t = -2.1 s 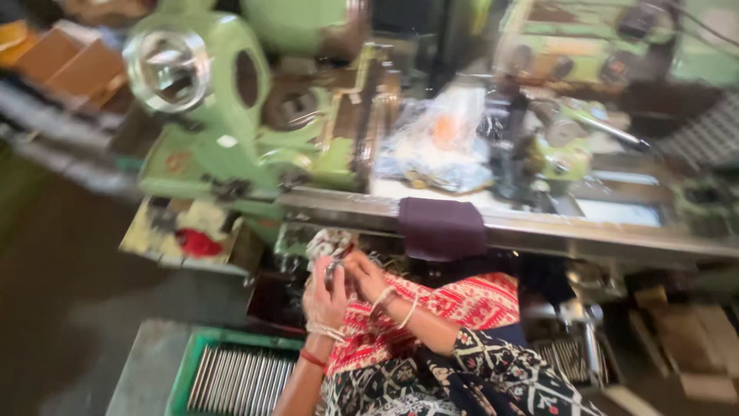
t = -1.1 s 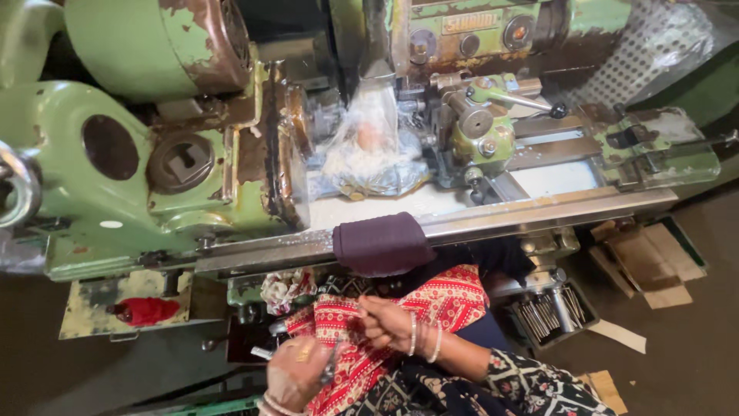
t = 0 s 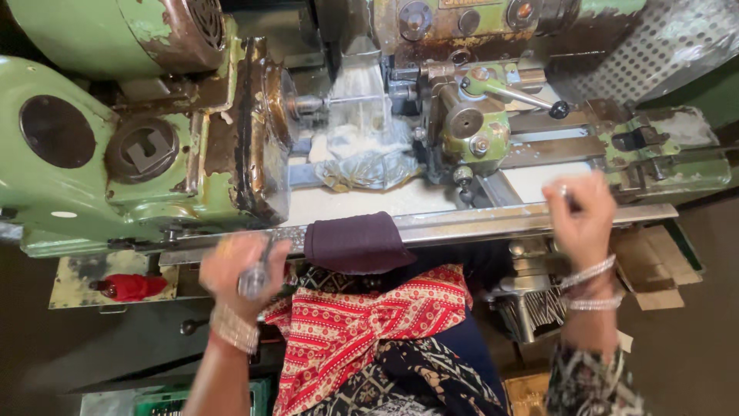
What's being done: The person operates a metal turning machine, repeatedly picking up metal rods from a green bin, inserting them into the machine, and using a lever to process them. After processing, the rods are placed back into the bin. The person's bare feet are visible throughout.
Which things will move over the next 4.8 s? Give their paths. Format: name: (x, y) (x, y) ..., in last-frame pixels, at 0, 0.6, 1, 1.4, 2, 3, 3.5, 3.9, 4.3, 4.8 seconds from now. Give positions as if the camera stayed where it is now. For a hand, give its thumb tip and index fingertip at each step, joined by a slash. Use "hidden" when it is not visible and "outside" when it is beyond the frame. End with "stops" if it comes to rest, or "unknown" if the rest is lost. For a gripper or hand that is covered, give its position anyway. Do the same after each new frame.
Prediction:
round metal clamp collar with pin: (254, 281) (353, 99) (346, 95) (346, 94) (345, 93) (343, 92) (333, 95) (329, 103) stops
shiny steel rod: (356, 99) (356, 99) hidden hidden hidden hidden hidden (341, 105) (345, 100) (353, 99)
shiny steel rod: hidden hidden (380, 110) (381, 107) (378, 105) (374, 103) (364, 100) stops
left hand: (284, 239)/(269, 251) (361, 88)/(367, 96) (347, 82)/(353, 90) (348, 84)/(357, 90) (349, 83)/(357, 90) (348, 80)/(359, 85) (339, 75)/(347, 86) (329, 88)/(336, 103) (328, 86)/(333, 88) (323, 84)/(332, 85)
right hand: (550, 190)/(554, 192) (543, 99)/(546, 98) (553, 103)/(554, 100) (555, 101)/(555, 99) (558, 104)/(557, 99) (554, 105)/(553, 101) (543, 111)/(550, 119) (556, 93)/(556, 90) (543, 115)/(547, 115) (551, 116)/(541, 98)

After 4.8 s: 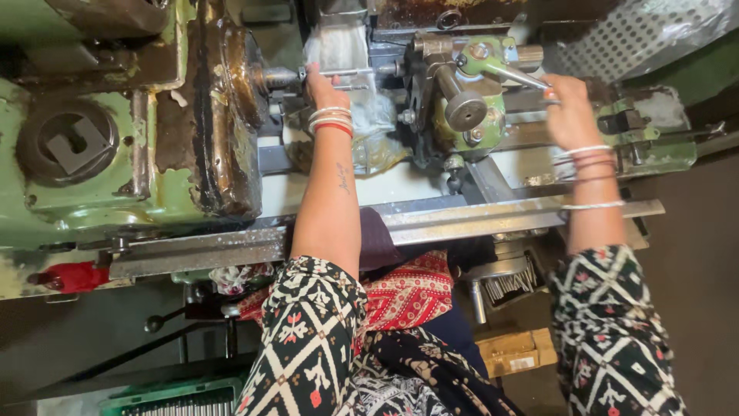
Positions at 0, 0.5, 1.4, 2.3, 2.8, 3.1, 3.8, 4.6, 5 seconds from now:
round metal clamp collar with pin: hidden hidden (208, 362) (215, 352) (265, 296) (266, 295) (261, 299) (218, 325) (209, 325)
shiny steel rod: (351, 88) hidden hidden hidden outside hidden hidden hidden hidden
shiny steel rod: hidden hidden hidden hidden hidden hidden outside outside (238, 364)
left hand: (299, 50)/(310, 51) (388, 81)/(377, 75) (217, 364)/(197, 362) (226, 357)/(219, 351) outside outside outside (217, 352)/(197, 326) (212, 332)/(208, 312)
right hand: (551, 99)/(543, 79) (567, 205)/(564, 203) (235, 328)/(242, 334) (236, 330)/(234, 334) (278, 297)/(283, 299) (277, 297)/(282, 300) (273, 301)/(276, 304) (250, 311)/(255, 326) (224, 317)/(224, 313)

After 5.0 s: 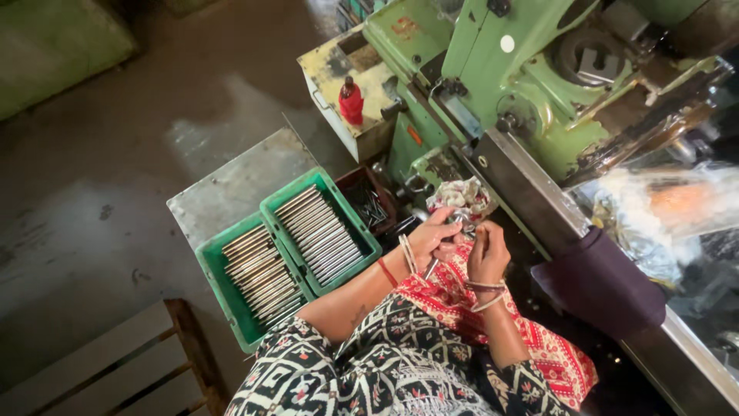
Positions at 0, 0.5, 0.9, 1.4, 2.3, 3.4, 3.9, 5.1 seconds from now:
round metal clamp collar with pin: (460, 220) (468, 221) (469, 238) (546, 215) (725, 163) (683, 184) (686, 183) (675, 182)
shiny steel rod: (439, 257) hidden hidden hidden hidden (690, 224) (696, 221) (691, 214)
small metal key wrench: (482, 237) hidden hidden hidden outside hidden hidden hidden
left hand: (460, 225)/(465, 214) (470, 232)/(475, 210) (472, 243)/(474, 227) (494, 293)/(483, 285) outside (717, 183)/(705, 191) (719, 181)/(709, 187) (718, 172)/(711, 180)
right hand: (481, 228)/(480, 226) (486, 232)/(481, 236) (485, 245)/(479, 244) (467, 287)/(456, 309) outside outside outside outside

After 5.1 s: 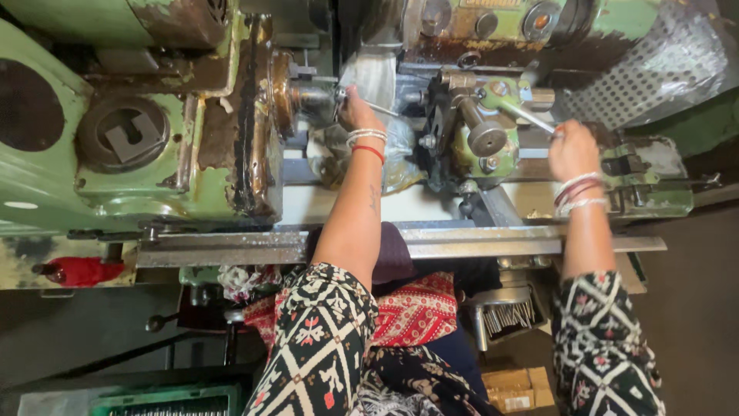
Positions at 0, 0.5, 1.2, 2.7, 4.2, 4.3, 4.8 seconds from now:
chrome lever with black ball knob: (529, 117) (532, 113) (523, 122) (537, 135) stops
round metal clamp collar with pin: hidden hidden hidden (157, 346) (264, 306) stops
round metal clamp collar with pin: (342, 96) (345, 101) (336, 96) (331, 108) stops
shiny steel rod: hidden (387, 126) (377, 116) (194, 387) outside outside hidden
left hand: (344, 76)/(352, 80) (348, 84)/(361, 85) (334, 76)/(347, 71) (146, 347)/(160, 349) outside outside outside
right hand: (557, 134)/(558, 130) (565, 128)/(564, 122) (556, 143)/(557, 138) (455, 286)/(448, 278) (272, 306)/(276, 310) stops

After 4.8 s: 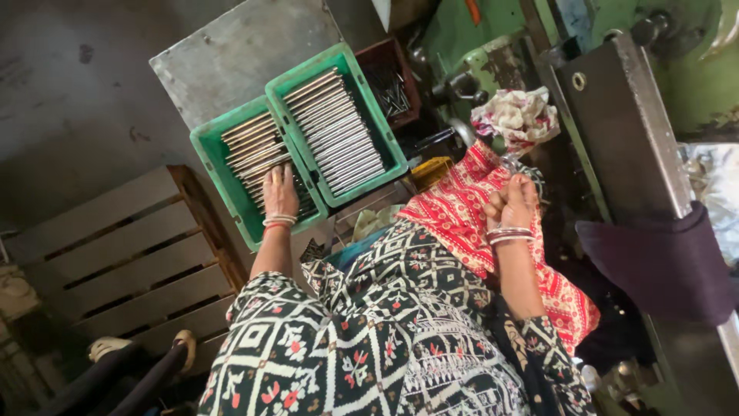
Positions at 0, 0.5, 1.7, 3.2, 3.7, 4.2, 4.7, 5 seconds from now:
round metal clamp collar with pin: (517, 168) (493, 163) (547, 191) (546, 185) (609, 234) outside outside outside
shiny steel rod: hidden (289, 187) (475, 210) hidden hidden outside outside outside
small metal key wrench: hidden hidden hidden (684, 384) (690, 399) hidden hidden hidden
left hand: (287, 176)/(286, 154) (304, 196)/(302, 196) (527, 187)/(535, 174) (566, 176)/(538, 176) (626, 226)/(598, 218) outside outside outside
right hand: (516, 177)/(515, 182) (493, 175)/(492, 174) (554, 205)/(544, 207) (682, 381)/(673, 376) (693, 394)/(685, 390) outside outside outside

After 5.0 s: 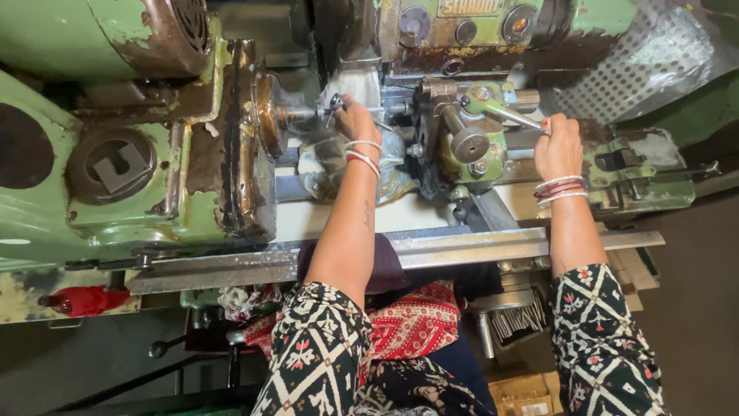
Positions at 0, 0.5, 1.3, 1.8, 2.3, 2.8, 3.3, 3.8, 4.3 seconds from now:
round metal clamp collar with pin: (337, 103) (338, 103) (336, 103) (324, 104) (323, 113) stops
shiny steel rod: (375, 111) hidden hidden hidden (357, 132) (361, 128) (370, 128) hidden hidden
shiny steel rod: (372, 120) (373, 121) (368, 119) (356, 109) (355, 117) (355, 112) stops
left hand: (340, 89)/(347, 96) (340, 92)/(347, 100) (341, 90)/(346, 96) (332, 83)/(341, 89) (323, 92)/(334, 97) (320, 93)/(334, 94) (328, 87)/(337, 89) (398, 140)/(388, 132) (165, 386)/(160, 406)
right hand: (546, 127)/(549, 124) (547, 128)/(549, 123) (548, 131)/(549, 121) (542, 141)/(542, 135) (548, 122)/(546, 120) (547, 122)/(546, 119) (613, 148)/(608, 130) (556, 252)/(565, 240) (496, 210)/(502, 214)

